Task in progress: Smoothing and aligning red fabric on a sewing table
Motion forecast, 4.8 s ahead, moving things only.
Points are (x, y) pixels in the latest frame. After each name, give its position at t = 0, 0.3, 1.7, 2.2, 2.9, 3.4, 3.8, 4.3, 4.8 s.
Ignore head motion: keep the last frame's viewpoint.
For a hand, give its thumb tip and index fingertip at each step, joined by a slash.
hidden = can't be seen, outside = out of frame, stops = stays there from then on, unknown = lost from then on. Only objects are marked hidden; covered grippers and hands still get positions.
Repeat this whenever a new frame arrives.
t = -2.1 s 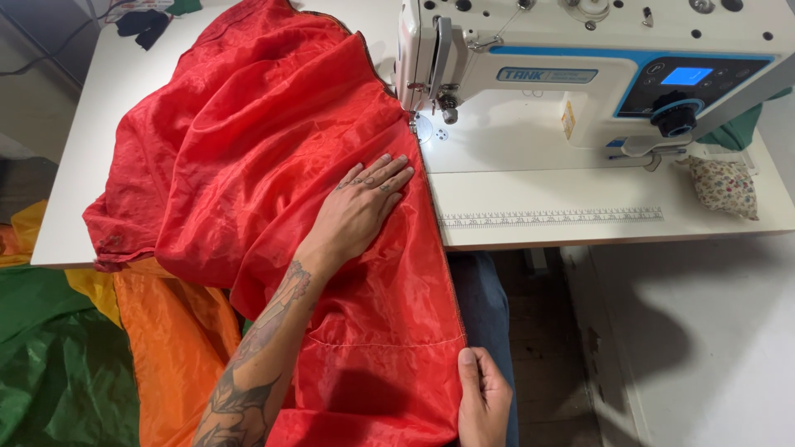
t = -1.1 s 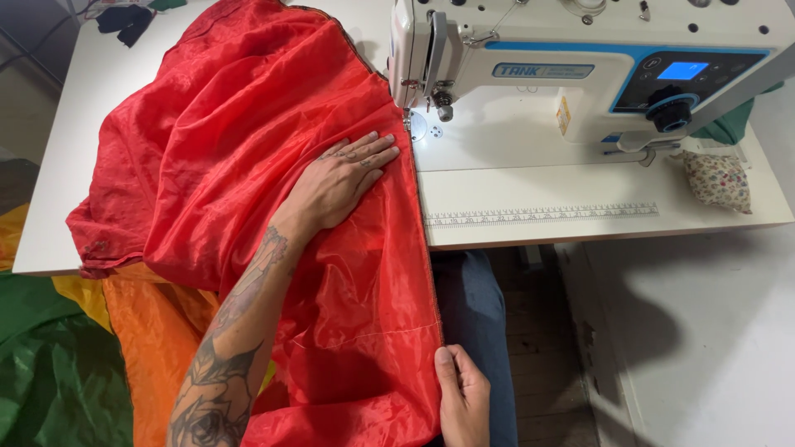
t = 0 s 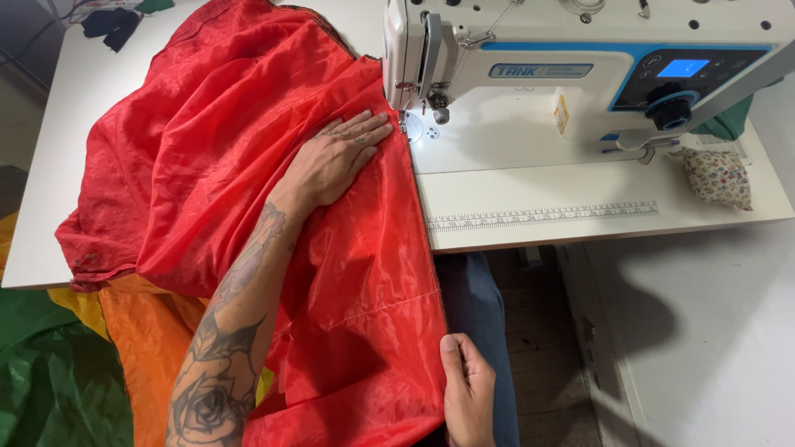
left hand: (374, 147)/(391, 125) (371, 131)/(391, 110) (377, 117)/(385, 95) (379, 156)/(378, 118) (380, 146)/(376, 110) (377, 137)/(372, 104) (376, 132)/(369, 100) (370, 113)/(368, 82) (370, 106)/(368, 76)
right hand: (448, 338)/(435, 361) (441, 336)/(429, 359) (425, 326)/(414, 354) (434, 325)/(423, 353) (453, 308)/(435, 329) (456, 305)/(441, 325) (462, 297)/(447, 312) (448, 300)/(431, 317) (453, 289)/(438, 305)

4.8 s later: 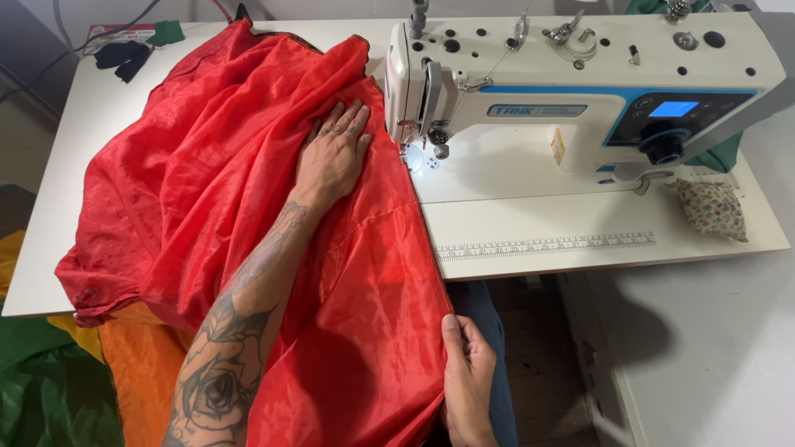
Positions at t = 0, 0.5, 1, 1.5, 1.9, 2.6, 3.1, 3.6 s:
red and rainbow-striped fabric: (267, 236) (260, 232) (261, 228) stops
left hand: (368, 134)/(367, 106) (363, 119)/(368, 96) (361, 109)/(366, 88) (360, 104)/(364, 82) (359, 103)/(363, 82) (359, 102)/(364, 81) (361, 101)/(366, 80) (353, 132)/(354, 106)
right hand: (450, 317)/(434, 333) (422, 320)/(410, 327) (416, 314)/(404, 320) (412, 311)/(402, 319) (413, 309)/(403, 316) (405, 307)/(397, 314) (415, 300)/(408, 306) (420, 300)/(414, 301)

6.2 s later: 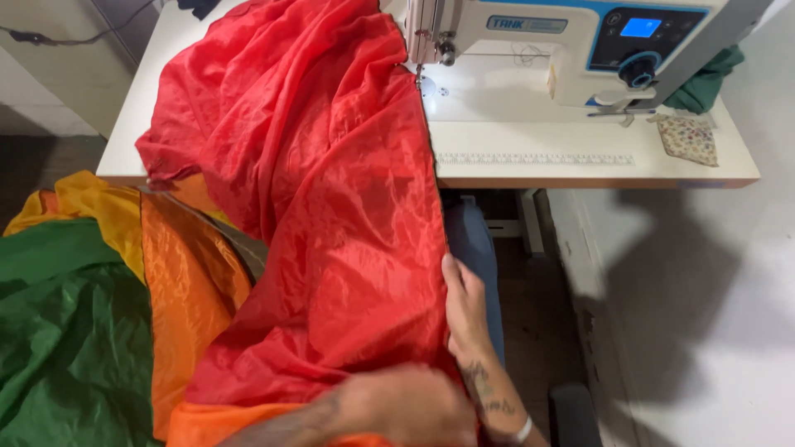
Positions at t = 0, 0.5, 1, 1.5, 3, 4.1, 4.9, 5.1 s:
red and rainbow-striped fabric: (298, 205) (307, 170) (301, 151) (296, 143) (289, 141) (285, 136) (280, 138) (279, 139)
left hand: (456, 442)/outside (344, 112)/(353, 89) (322, 50)/(334, 38) (401, 98)/(404, 78) (391, 80)/(400, 62) (388, 61)/(395, 45) (384, 49)/(389, 34) (383, 47)/(387, 32)
right hand: (448, 256)/(430, 252) (456, 275)/(433, 285) (443, 281)/(436, 313) (454, 286)/(454, 316) (428, 260)/(423, 293) (420, 247)/(412, 276) (408, 247)/(409, 277) (408, 248)/(407, 277)

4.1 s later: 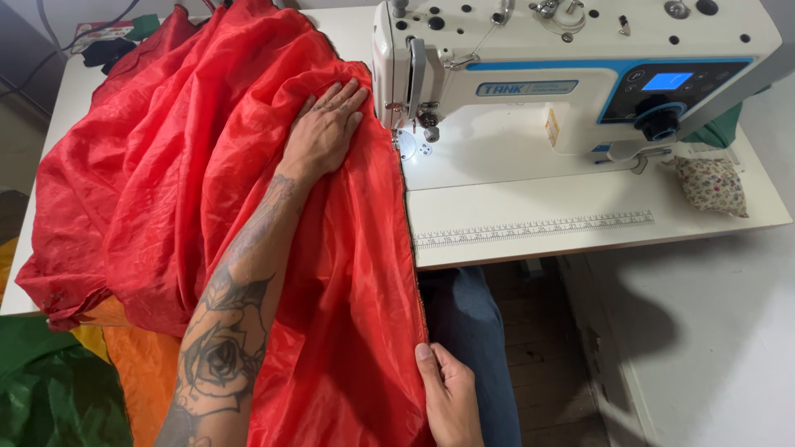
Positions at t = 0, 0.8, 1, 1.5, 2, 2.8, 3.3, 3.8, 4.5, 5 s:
left hand: (359, 112)/(365, 88) (352, 96)/(355, 73) (351, 93)/(353, 70) (347, 88)/(348, 65) (347, 87)/(348, 65) (346, 87)/(347, 65) (347, 87)/(347, 65) (347, 88)/(347, 66) (347, 97)/(348, 68) (345, 98)/(348, 68)
right hand: (421, 345)/(416, 381) (407, 345)/(412, 382) (407, 344)/(410, 382) (407, 341)/(413, 378) (411, 340)/(421, 378) (409, 337)/(411, 373) (416, 332)/(420, 368) (422, 321)/(430, 359) (388, 316)/(403, 350) (397, 309)/(404, 343)

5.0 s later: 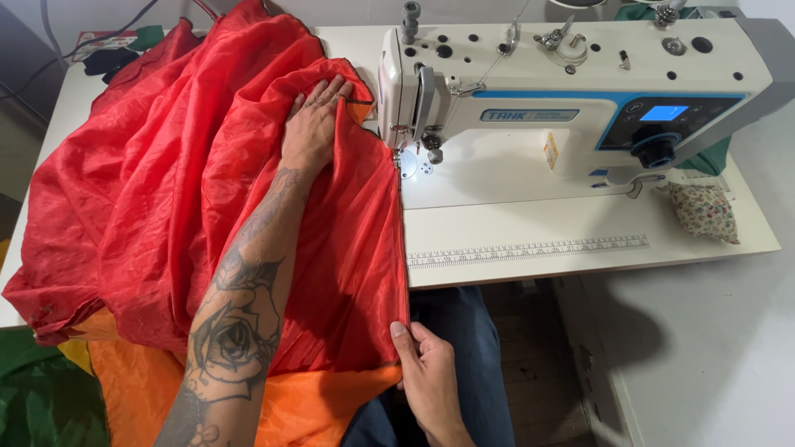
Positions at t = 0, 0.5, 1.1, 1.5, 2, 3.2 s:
red and rainbow-striped fabric: (234, 236) (232, 238) (222, 307) (197, 333) outside (256, 358)
left hand: (347, 111)/(350, 82) (307, 92)/(310, 69) (322, 412)/(304, 429) outside unknown
right hand: (394, 325)/(401, 359) (408, 314)/(411, 350) (403, 313)/(405, 344) (357, 315)/(348, 307) (205, 397)/(204, 338) (458, 387)/(446, 384)

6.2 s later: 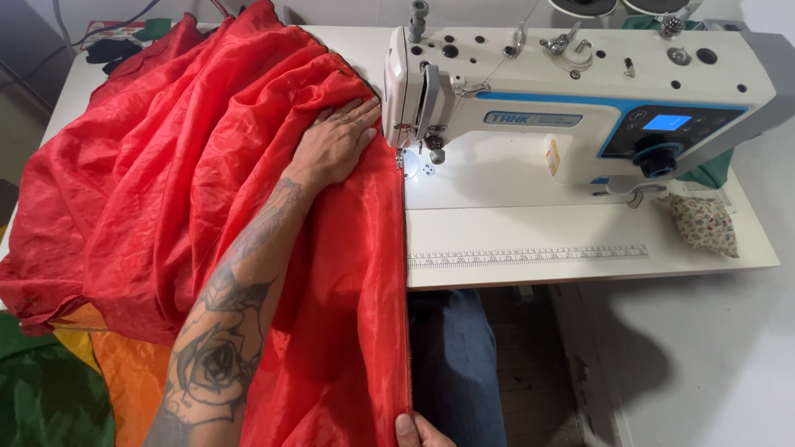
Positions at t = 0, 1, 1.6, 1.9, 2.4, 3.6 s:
left hand: (373, 128)/(381, 105) (370, 110)/(378, 90) (379, 189)/(383, 155) (375, 181)/(380, 148) (373, 170)/(375, 138) (366, 137)/(367, 109)

